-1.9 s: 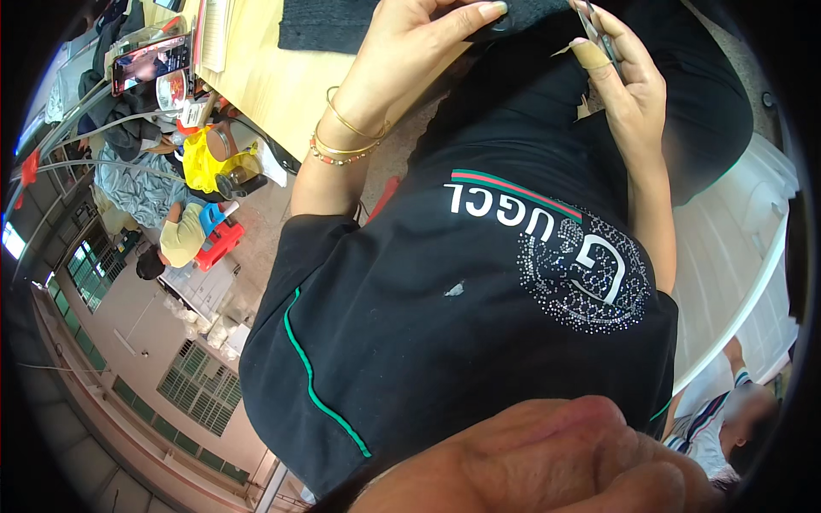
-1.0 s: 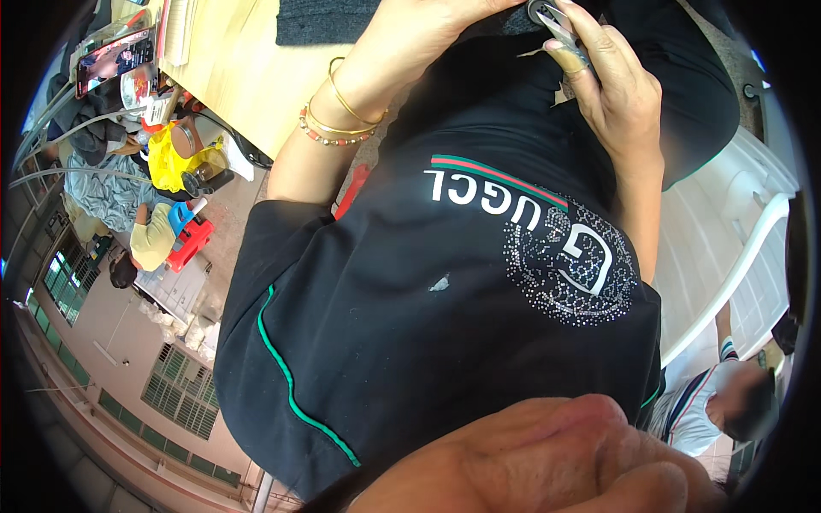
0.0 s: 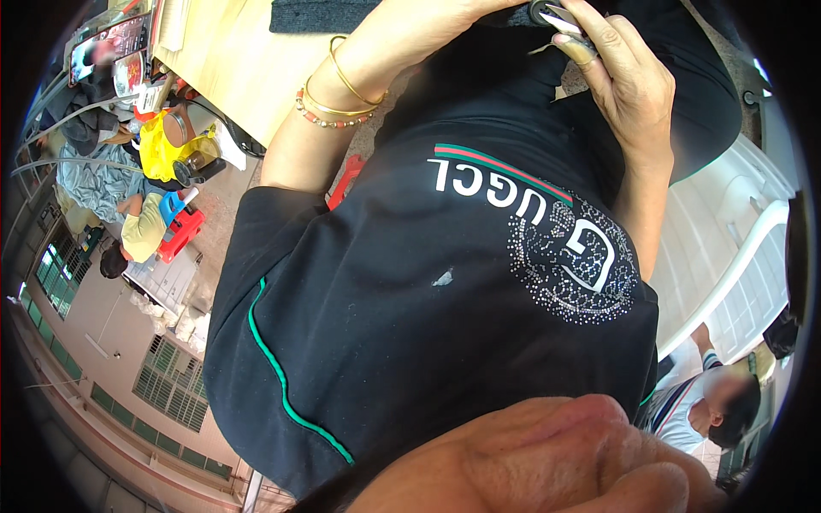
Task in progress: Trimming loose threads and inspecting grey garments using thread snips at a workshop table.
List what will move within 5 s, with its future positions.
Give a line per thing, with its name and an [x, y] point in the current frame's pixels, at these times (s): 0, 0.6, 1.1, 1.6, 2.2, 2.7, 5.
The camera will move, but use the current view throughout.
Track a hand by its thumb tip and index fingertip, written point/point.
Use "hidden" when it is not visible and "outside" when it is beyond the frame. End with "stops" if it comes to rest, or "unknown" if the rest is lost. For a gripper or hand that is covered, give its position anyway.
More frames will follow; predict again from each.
metal thread snips: [568, 27] [601, 26] outside [692, 0] outside outside outside
dark grey knit cardigan: [513, 15] [528, 13] outside outside outside outside outside
right hand: [554, 44]/outside [556, 16]/outside outside unknown

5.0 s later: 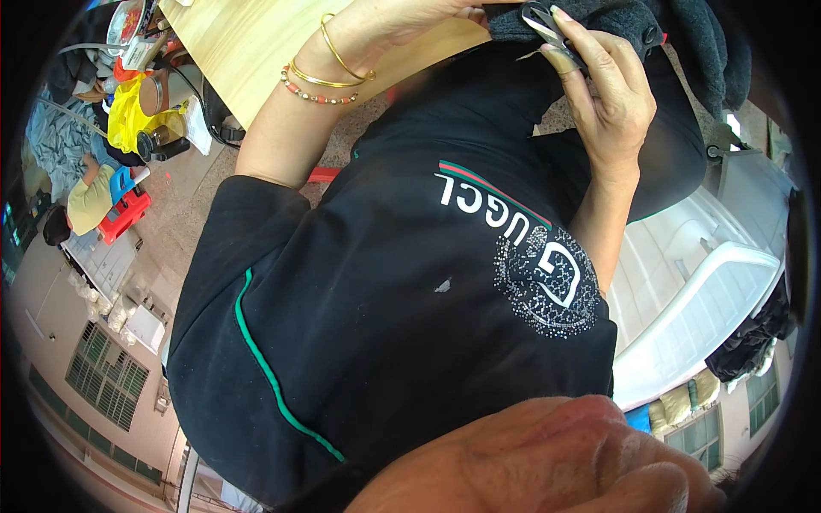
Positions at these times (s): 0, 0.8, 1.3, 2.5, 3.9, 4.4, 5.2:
metal thread snips: [557, 38] [565, 2] outside outside stops
dark grey knit cardigan: [622, 23] outside outside [640, 33] [589, 88] [624, 112] [590, 67]
left hand: outside/[535, 8] outside outside unknown
right hand: [550, 54]/[560, 8] [553, 47]/outside [640, 49]/[648, 29] unknown

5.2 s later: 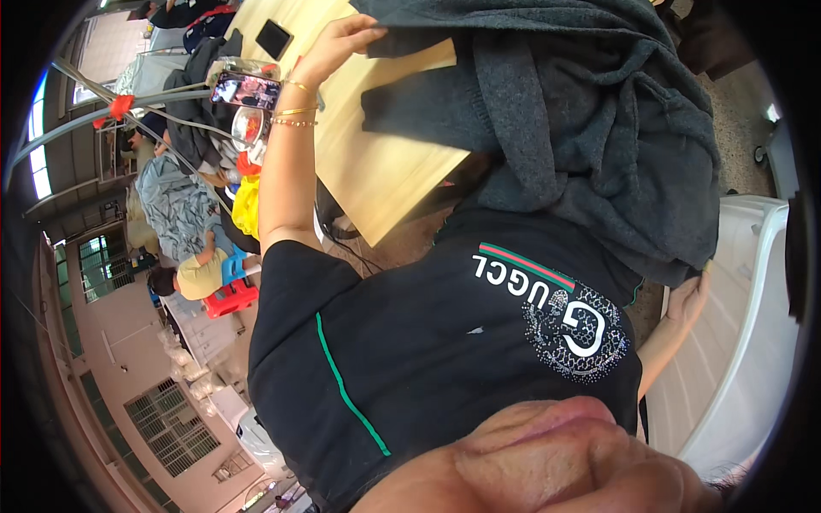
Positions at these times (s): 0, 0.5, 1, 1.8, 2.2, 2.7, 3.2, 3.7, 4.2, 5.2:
dark grey knit cardigan: [584, 122] [592, 140] [600, 149] [649, 163] [614, 148] [603, 161] [601, 173] [604, 212] [602, 186] [580, 199]
left hand: [377, 30]/[380, 30] [467, 42]/[479, 28] outside [652, 144]/[648, 126] [635, 190]/[648, 163] [625, 176]/[640, 155] [620, 185]/[627, 168] [626, 139]/[636, 140] [531, 137]/[529, 123] [618, 174]/[630, 163]
right hand: [706, 270]/[703, 252] [692, 277]/[691, 262] [751, 287]/[749, 266] [592, 236]/[587, 212] [648, 204]/[652, 187] [655, 193]/[656, 163] [644, 199]/[653, 171] [653, 202]/[669, 168] [732, 219]/[736, 197] [629, 200]/[628, 182]

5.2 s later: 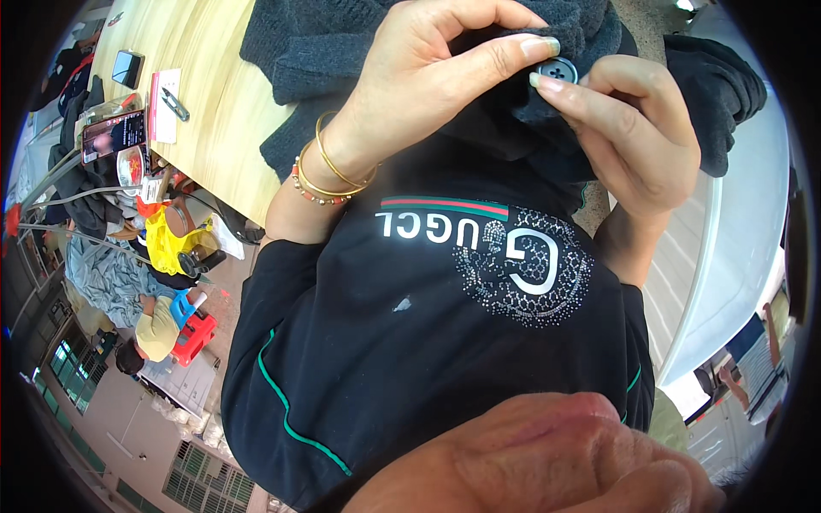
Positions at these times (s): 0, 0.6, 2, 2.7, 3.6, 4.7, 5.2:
dark grey knit cardigan: [500, 109] [508, 122] [529, 93] [494, 84] [400, 8] outside [521, 62]
left hand: [545, 66]/[558, 50] [523, 74]/[542, 41] [474, 57]/[464, 39] outside [555, 87]/[559, 44] [548, 79]/[548, 51] [537, 86]/[534, 54]
right hand: [564, 97]/[561, 74] [565, 86]/[565, 43] [663, 90]/[662, 67] [737, 136]/[744, 123] [600, 100]/[593, 71] [583, 80]/[588, 44] [574, 87]/[586, 56]

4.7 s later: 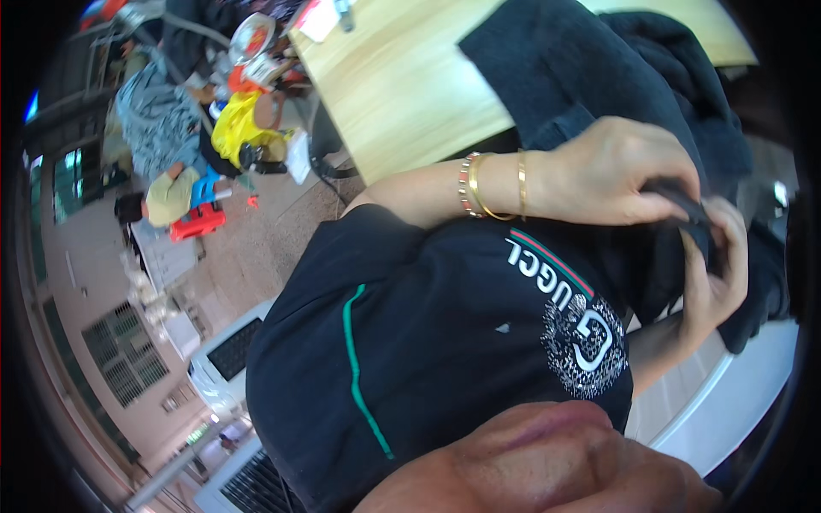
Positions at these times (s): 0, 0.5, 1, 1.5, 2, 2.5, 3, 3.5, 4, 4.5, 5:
dark grey knit cardigan: [629, 90] [664, 193] [663, 231] [668, 157] [655, 149] [657, 146] [680, 158] [686, 138] [674, 130] [675, 140] [638, 135]
left hand: [672, 216]/[685, 198] [665, 217]/[676, 195] [671, 197]/[685, 206] [604, 150]/[603, 131] [521, 124]/[515, 120] [513, 117]/[504, 119] [591, 135]/[589, 130] [627, 208]/[628, 209] [611, 223]/[637, 200] [612, 211]/[634, 203] [633, 209]/[651, 206]
right hand: [687, 228]/[707, 206] [682, 231]/[705, 218] [680, 230]/[702, 221] [716, 250]/[723, 236] [683, 267]/[696, 246] [680, 276]/[691, 258] [688, 287]/[697, 279] [624, 266]/[636, 248] [629, 247]/[641, 230] [632, 235]/[651, 221] [657, 236]/[664, 224]

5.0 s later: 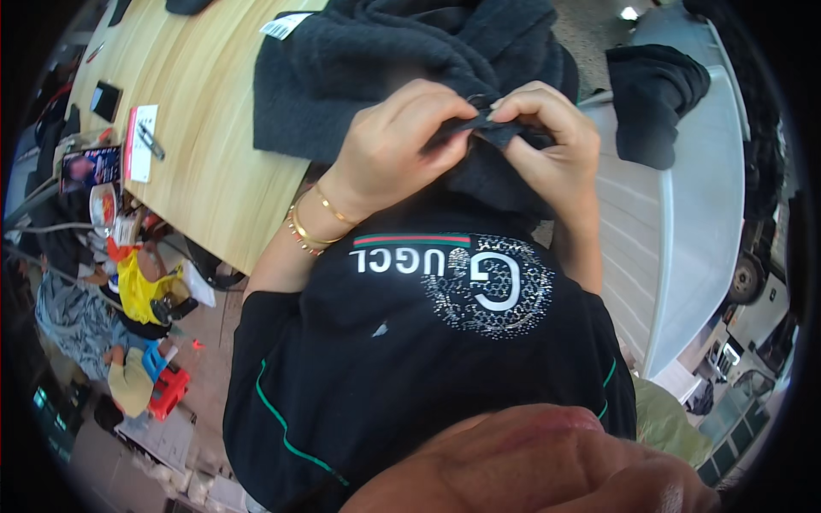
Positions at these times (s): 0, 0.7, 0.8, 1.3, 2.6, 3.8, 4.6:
metal thread snips: [150, 141] [150, 141] [150, 141] [150, 141] [150, 141] [150, 141] [155, 111]
dark grey knit cardigan: [417, 64] [435, 112] [449, 115] [607, 85] [582, 103] [575, 94] [668, 135]
left hand: [459, 126]/[467, 109] [419, 32]/[380, 25] [472, 66]/[431, 51] [583, 221]/[638, 219] outside [187, 115]/[162, 114] [159, 115]/[155, 112]
right hand: [503, 130]/[498, 114] [499, 129]/[502, 75] [473, 145]/[499, 62] [620, 137]/[638, 103] [672, 112]/[672, 108] [600, 92]/[601, 70] [611, 42]/[615, 18]

